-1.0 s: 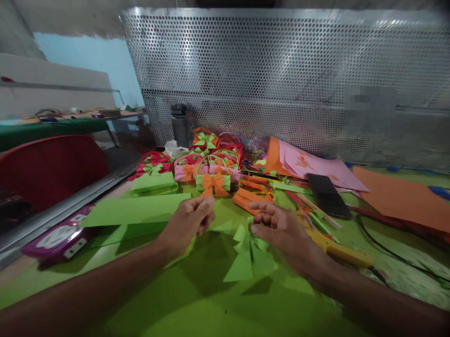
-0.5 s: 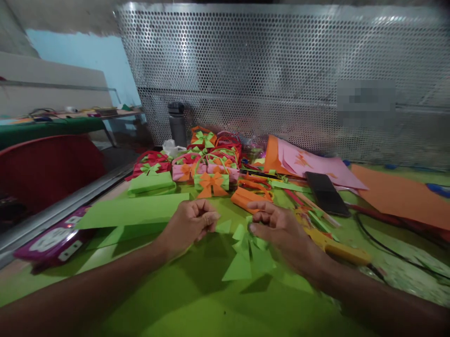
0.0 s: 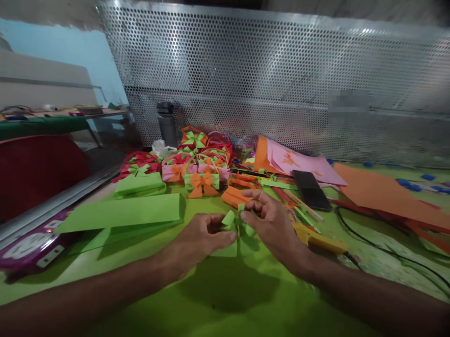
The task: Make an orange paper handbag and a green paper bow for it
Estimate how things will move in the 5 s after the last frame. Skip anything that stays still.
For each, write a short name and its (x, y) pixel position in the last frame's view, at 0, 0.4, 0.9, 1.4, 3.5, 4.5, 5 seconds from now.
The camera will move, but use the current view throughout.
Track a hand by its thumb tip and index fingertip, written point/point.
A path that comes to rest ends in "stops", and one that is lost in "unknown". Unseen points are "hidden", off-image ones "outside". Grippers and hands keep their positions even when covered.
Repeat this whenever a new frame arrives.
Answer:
green paper bow: (237, 229) (229, 229) (226, 225) (223, 219) (214, 212) stops
yellow hot glue gun: (311, 238) (311, 238) (302, 233) (295, 229) (256, 242) stops
left hand: (241, 233)/(236, 222) (233, 228)/(232, 228) (227, 226)/(226, 224) (224, 219)/(224, 222) (214, 215)/(221, 219) (215, 217)/(218, 224) (216, 215)/(217, 223)
right hand: (242, 213)/(242, 195) (234, 217)/(234, 200) (254, 198)/(250, 189) (319, 243)/(306, 234) (256, 267)/(257, 258) (257, 266)/(264, 264) (256, 264)/(266, 265)

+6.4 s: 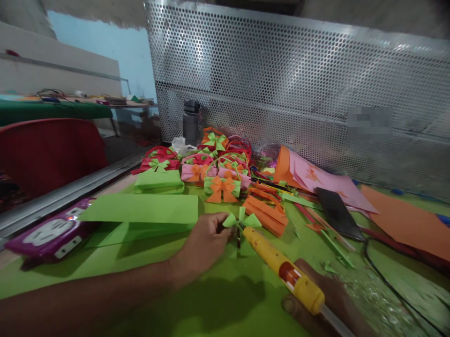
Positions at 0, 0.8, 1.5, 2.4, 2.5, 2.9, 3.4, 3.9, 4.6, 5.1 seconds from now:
green paper bow: (240, 224) (247, 238) (248, 241) (250, 241) (250, 241) (248, 244) (247, 247) (247, 246) (243, 243) (247, 247)
yellow hot glue gun: (282, 268) (317, 257) (337, 277) stops
left hand: (241, 227)/(242, 230) (243, 235)/(238, 225) (243, 242)/(242, 231) (257, 244)/(257, 244) (257, 245)/(257, 247) (255, 249)/(256, 255) (251, 252)/(253, 258) (250, 249)/(256, 254) (252, 248)/(255, 247) (245, 247)/(245, 257)
right hand: (286, 288)/(292, 295) (338, 274)/(331, 251) (254, 246)/(254, 242) (259, 240)/(255, 242) (259, 241)/(256, 241) (260, 241)/(255, 244) (260, 244)/(251, 246) (263, 247)/(252, 241) (262, 250)/(248, 239) (263, 232)/(260, 209)

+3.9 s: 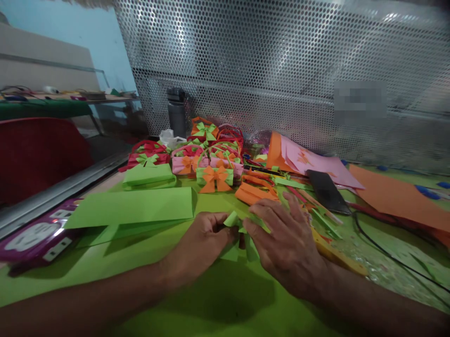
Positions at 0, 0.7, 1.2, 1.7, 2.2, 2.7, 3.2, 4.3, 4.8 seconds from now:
green paper bow: (240, 229) (236, 227) (240, 231) (242, 229) (245, 226) (244, 229) (242, 231) (244, 226) (244, 239)
left hand: (243, 232)/(249, 236) (245, 231)/(248, 230) (239, 231)/(239, 240) (240, 233)/(243, 217) (249, 243)/(248, 220) (251, 236)/(248, 232) unknown
right hand: (255, 229)/(245, 225) (255, 231)/(242, 223) (255, 214)/(251, 194) (250, 228)/(242, 204) (255, 218)/(249, 197) (252, 222)/(247, 200) (251, 217)/(246, 197) (255, 214)/(252, 195) (256, 222)/(251, 205)

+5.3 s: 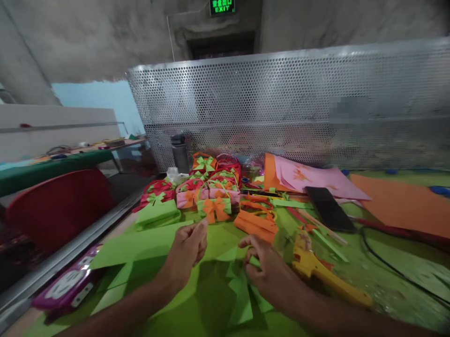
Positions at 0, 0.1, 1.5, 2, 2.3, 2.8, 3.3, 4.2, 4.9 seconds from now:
green paper bow: (243, 277) (242, 278) (261, 258) (271, 259) (273, 259) (264, 270) (259, 280) (280, 260) (280, 260)
orange paper handbag: (256, 225) (256, 225) (256, 225) (256, 225) (256, 225) (256, 225) (256, 225) (258, 228) (269, 233)
left hand: (208, 221)/(200, 244) (211, 219)/(205, 240) (247, 234)/(250, 237) (262, 265)/(264, 255) (257, 264)/(262, 256) (243, 259)/(256, 255) (239, 270)/(256, 272) (240, 222)/(237, 218) (240, 212)/(238, 210)
right hand: (252, 268)/(240, 249) (252, 266)/(239, 248) (266, 243)/(252, 224) (268, 220)/(262, 217) (271, 230)/(267, 236) (278, 209)/(275, 210) (274, 217)/(268, 208) (272, 216)/(268, 206) (278, 202)/(271, 191)

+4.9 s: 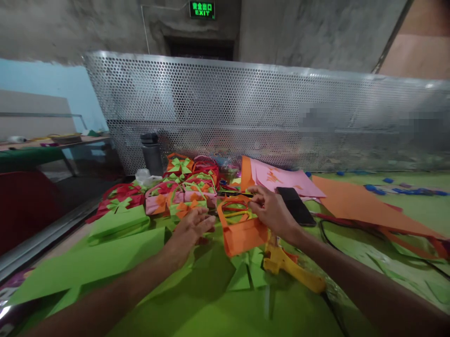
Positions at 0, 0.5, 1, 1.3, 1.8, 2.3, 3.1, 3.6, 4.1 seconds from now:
green paper bow: (247, 266) (247, 266) (247, 266) (247, 266) (247, 266) (232, 254) (216, 273) (241, 242) (234, 238)
orange paper handbag: (244, 234) (241, 236) (230, 230) (222, 224) (215, 214) (190, 198) (165, 181) (175, 189) (180, 192)
left hand: (215, 215)/(214, 213) (237, 243)/(235, 224) (217, 218)/(226, 218) (206, 212)/(213, 210) (195, 201)/(202, 198) (166, 192)/(170, 187) (140, 179)/(145, 175) (153, 187)/(155, 183) (156, 190)/(159, 184)
right hand: (253, 203)/(246, 192) (252, 203)/(246, 193) (245, 205)/(243, 193) (252, 195)/(252, 184) (235, 233)/(227, 216) (229, 246)/(224, 248) (236, 288)/(229, 293) (236, 267)/(233, 263) (235, 239)/(231, 232)

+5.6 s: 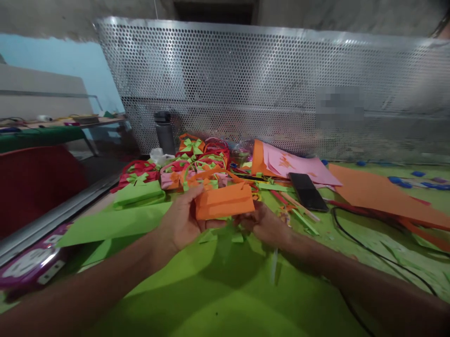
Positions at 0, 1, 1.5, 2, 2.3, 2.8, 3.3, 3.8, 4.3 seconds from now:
yellow hot glue gun: (284, 223) (284, 223) (291, 236) (294, 211) (296, 186) (259, 184) (260, 188) (262, 188) (264, 187)
orange paper handbag: (224, 201) (223, 209) (224, 207) (222, 196) (223, 200) (227, 208) (226, 210) (228, 211) (230, 206)
left hand: (205, 188)/(213, 184) (209, 197)/(215, 196) (208, 195)/(214, 195) (203, 186)/(210, 185) (206, 189)/(213, 186) (218, 201)/(219, 196) (219, 202)/(219, 197) (220, 204)/(221, 200) (227, 209)/(215, 184)
right hand: (244, 226)/(233, 219) (250, 205)/(241, 194) (308, 246)/(299, 230) (308, 226)/(302, 216) (282, 203)/(288, 208) (248, 189)/(247, 191) (248, 199)/(247, 195) (249, 201)/(248, 194) (252, 202)/(250, 193)

